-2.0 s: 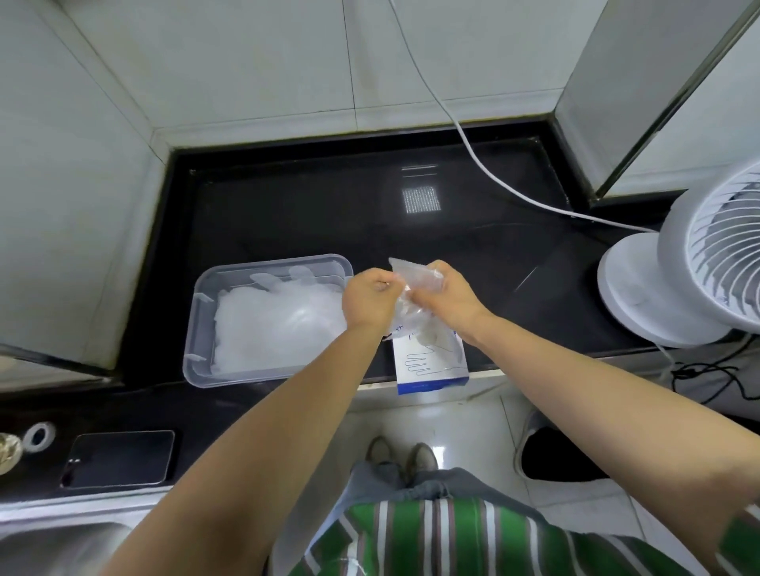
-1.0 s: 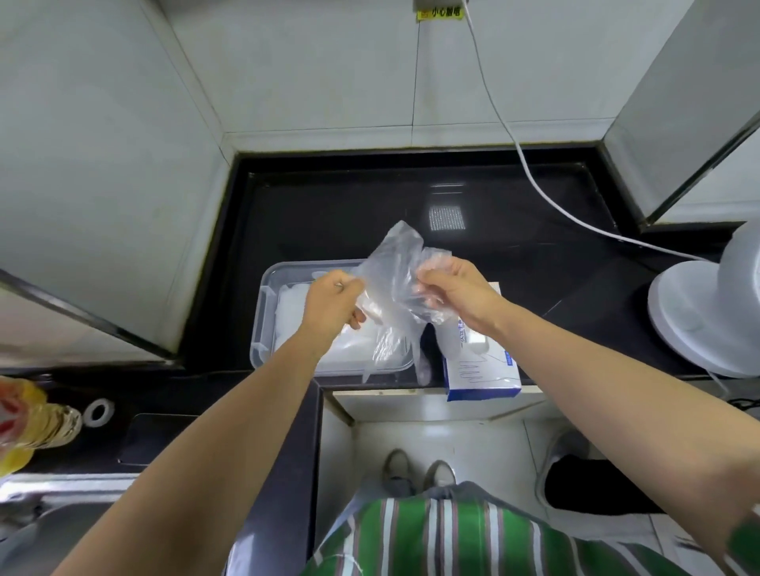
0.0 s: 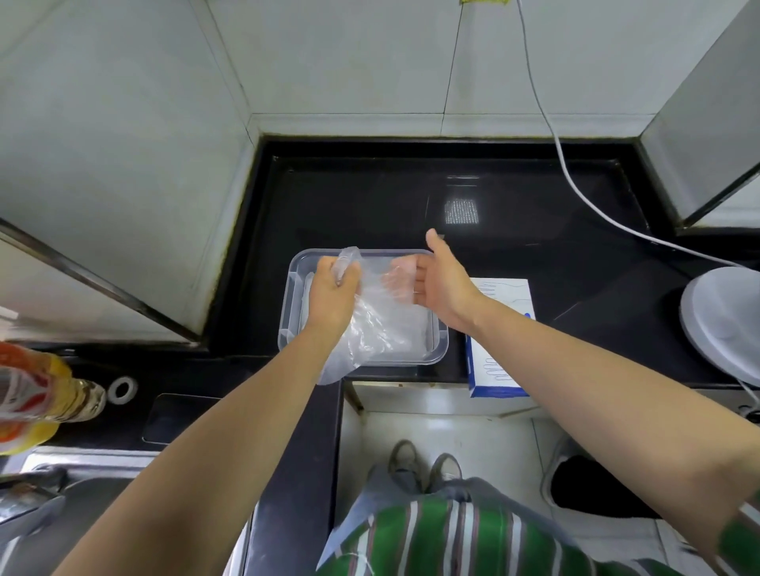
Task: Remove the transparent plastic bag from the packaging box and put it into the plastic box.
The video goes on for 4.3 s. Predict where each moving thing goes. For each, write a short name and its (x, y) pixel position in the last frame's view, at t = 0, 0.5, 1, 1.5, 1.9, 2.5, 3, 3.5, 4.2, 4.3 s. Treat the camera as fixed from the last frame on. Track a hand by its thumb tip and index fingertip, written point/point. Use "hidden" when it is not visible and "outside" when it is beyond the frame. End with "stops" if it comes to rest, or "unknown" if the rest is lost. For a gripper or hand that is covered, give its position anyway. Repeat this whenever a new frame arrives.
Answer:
transparent plastic glove: (366, 315) (376, 291) (375, 299) (371, 311) (379, 313) (369, 315) (352, 315) stops
transparent plastic glove: hidden hidden hidden hidden hidden hidden hidden hidden (506, 305) (516, 285)
left hand: (352, 263)/(346, 264) (359, 279)/(355, 281) (337, 269)/(335, 283) (348, 280)/(340, 276) (361, 290)/(369, 273) (361, 348)/(343, 297) (410, 266)/(408, 280) (492, 324)/(481, 316) (492, 338)/(479, 317) (493, 337)/(482, 322)
right hand: (418, 234)/(387, 266) (423, 255)/(419, 268) (415, 273)/(412, 279) (377, 293)/(368, 292) (392, 333)/(379, 320) (399, 340)/(386, 295) (443, 255)/(434, 262) (505, 332)/(497, 331) (508, 291)/(516, 301) (522, 266)/(524, 275)

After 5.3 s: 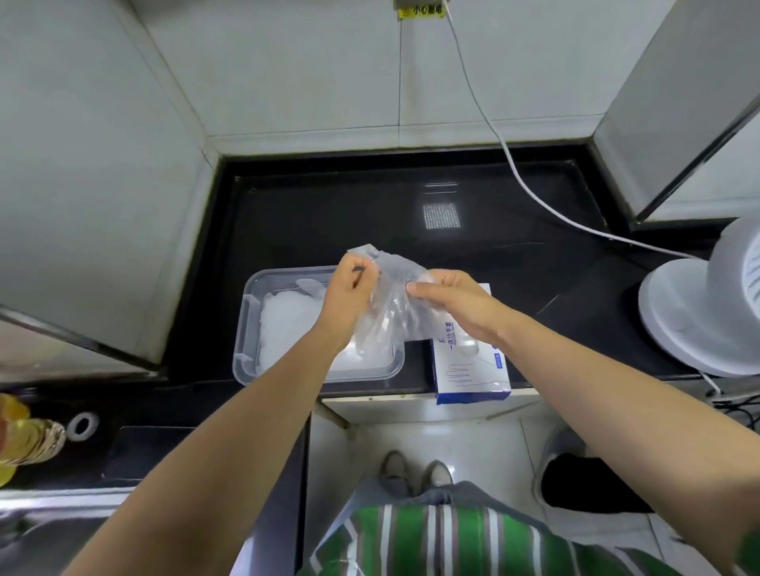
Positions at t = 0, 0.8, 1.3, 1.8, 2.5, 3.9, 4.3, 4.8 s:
transparent plastic glove: (392, 303) (329, 322) (337, 331) (334, 326) (328, 333) (329, 331) (316, 332) (316, 332)
left hand: (373, 265)/(374, 271) (314, 295)/(318, 296) (324, 300)/(331, 307) (309, 281)/(326, 301) (312, 316)/(305, 308) (312, 339)/(308, 323) (379, 274)/(377, 278) (456, 353)/(447, 328)
right hand: (408, 289)/(415, 298) (347, 274)/(358, 280) (344, 291)/(347, 269) (344, 287)/(340, 267) (348, 277)/(338, 268) (347, 359)/(341, 315) (423, 277)/(420, 284) (471, 330)/(463, 331)

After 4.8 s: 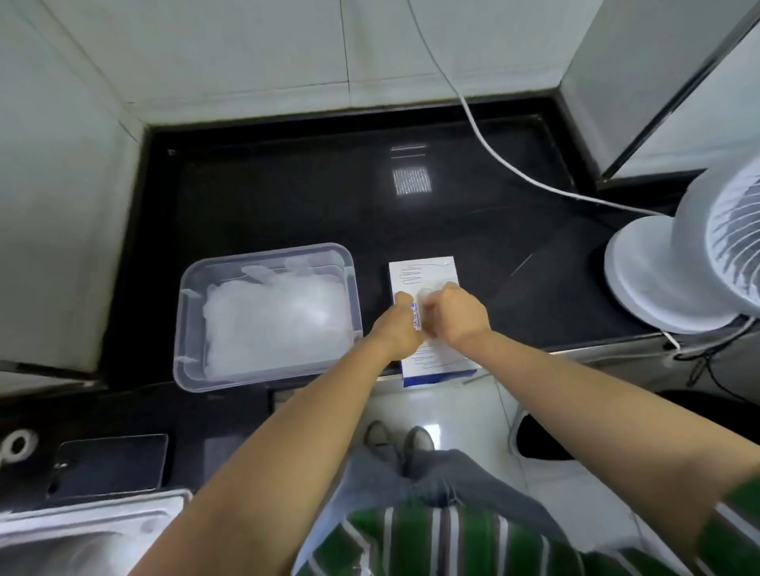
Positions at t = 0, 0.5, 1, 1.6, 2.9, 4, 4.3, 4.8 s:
transparent plastic glove: hidden (433, 302) (419, 250) (327, 271) (249, 308) (232, 317) (281, 317) (276, 322)
left hand: (420, 333)/(410, 307) (418, 336)/(410, 305) (389, 249)/(400, 257) (301, 249)/(310, 258) (241, 285)/(246, 287) (277, 295)/(280, 285) (279, 342)/(262, 297) (258, 305)/(258, 308)
right hand: (436, 307)/(429, 308) (426, 287)/(431, 282) (436, 236)/(440, 221) (348, 251)/(360, 264) (289, 275)/(290, 287) (301, 332)/(296, 337) (312, 341)/(317, 291) (293, 286)/(288, 274)

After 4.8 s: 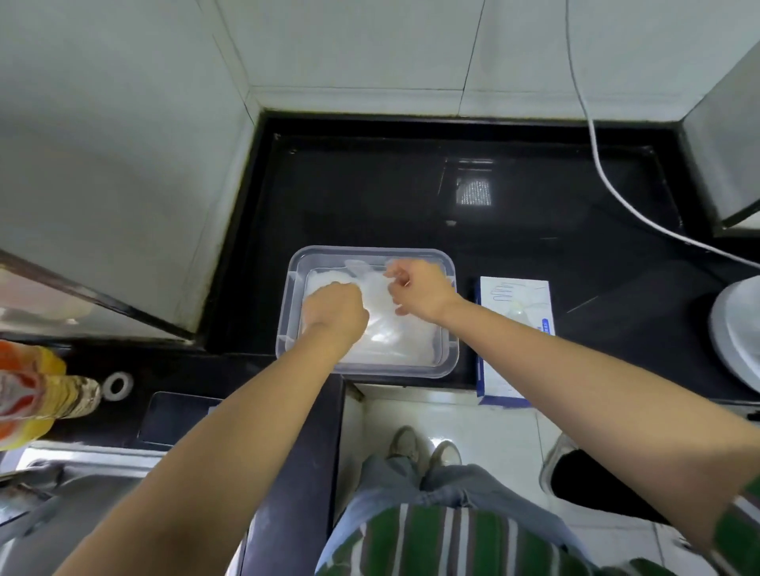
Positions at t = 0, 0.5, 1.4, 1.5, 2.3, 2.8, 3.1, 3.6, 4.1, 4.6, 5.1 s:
transparent plastic glove: hidden hidden (540, 285) (533, 293) (484, 287) (413, 267) (383, 285) (376, 293) (371, 306) (340, 303) (373, 318)
left hand: (353, 298)/(350, 300) (516, 308)/(514, 300) (504, 330)/(495, 326) (505, 295)/(507, 309) (467, 265)/(475, 266) (380, 235)/(383, 247) (353, 262)/(353, 273) (336, 269)/(339, 289) (351, 288)/(345, 291) (400, 289)/(401, 287) (358, 351)/(349, 295)
right hand: (391, 286)/(385, 272) (523, 326)/(521, 323) (578, 259)/(577, 257) (564, 273)/(567, 264) (517, 248)/(477, 275) (454, 237)/(460, 256) (430, 257)/(436, 267) (423, 270)/(430, 271) (387, 314)/(378, 299) (400, 353)/(397, 339) (408, 354)/(384, 289)

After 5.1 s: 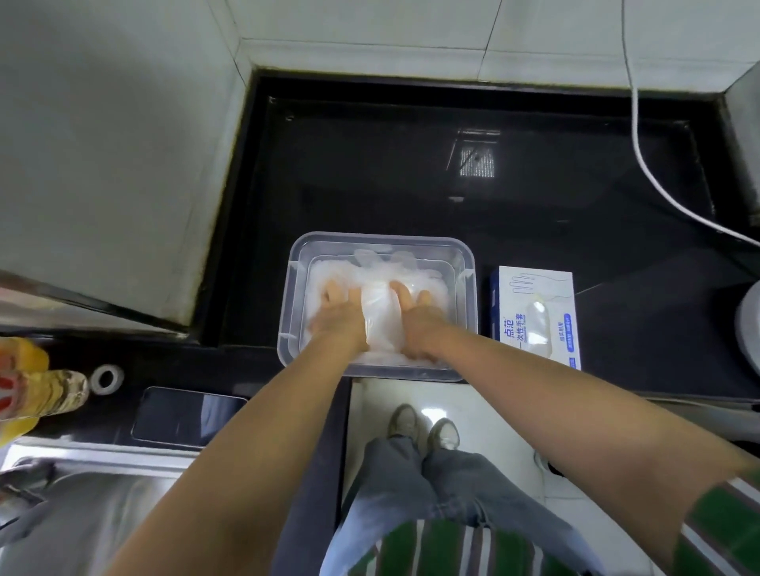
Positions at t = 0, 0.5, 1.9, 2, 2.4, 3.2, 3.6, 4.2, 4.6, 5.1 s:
transparent plastic glove: hidden hidden hidden hidden (533, 330) (563, 270) (517, 256) (417, 281) (401, 290) (385, 303)
left hand: (364, 344)/(354, 284) (379, 326)/(361, 300) (498, 319)/(501, 302) (505, 312)/(510, 300) (525, 358)/(519, 306) (546, 271)/(550, 284) (508, 268)/(507, 264) (416, 264)/(410, 269) (353, 267)/(362, 295) (365, 296)/(357, 284)
right hand: (418, 348)/(392, 277) (434, 342)/(411, 276) (539, 331)/(533, 317) (540, 336)/(533, 323) (543, 319)/(549, 332) (577, 260)/(563, 254) (540, 247)/(522, 236) (445, 253)/(447, 260) (456, 250)/(464, 245) (406, 323)/(396, 291)

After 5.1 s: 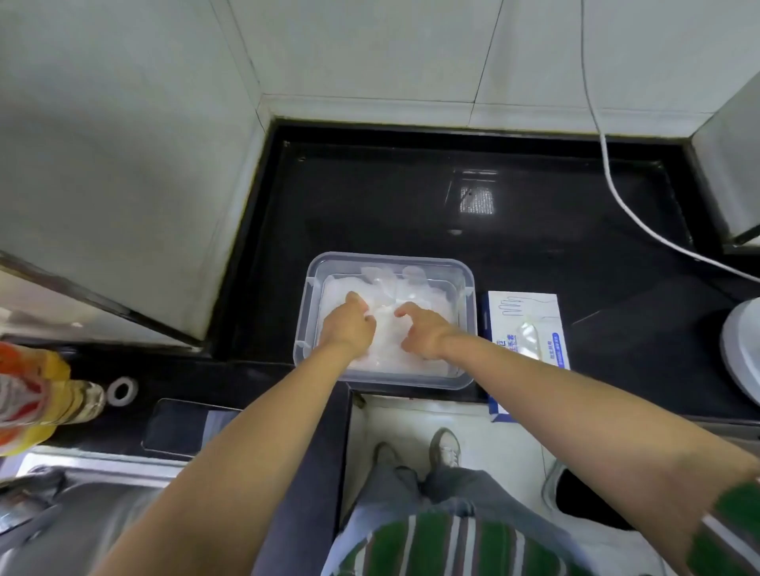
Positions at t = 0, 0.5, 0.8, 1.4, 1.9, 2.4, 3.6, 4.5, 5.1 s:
transparent plastic glove: (386, 323) (390, 324) (387, 329) (369, 322) (369, 322) (369, 322) hidden hidden hidden
transparent plastic glove: hidden hidden hidden hidden (525, 337) (547, 311) (434, 285) (386, 323) (389, 323)
left hand: (366, 314)/(359, 304) (380, 336)/(371, 301) (373, 363)/(367, 305) (504, 290)/(500, 294) (507, 367)/(504, 341) (506, 378)/(503, 337) (407, 257)/(401, 266) (364, 304)/(359, 286) (373, 347)/(363, 295)
right hand: (404, 341)/(395, 311) (421, 362)/(396, 313) (418, 367)/(399, 302) (512, 304)/(517, 316) (538, 353)/(532, 357) (575, 278)/(575, 289) (467, 264)/(468, 281) (402, 333)/(391, 303) (417, 351)/(415, 298)

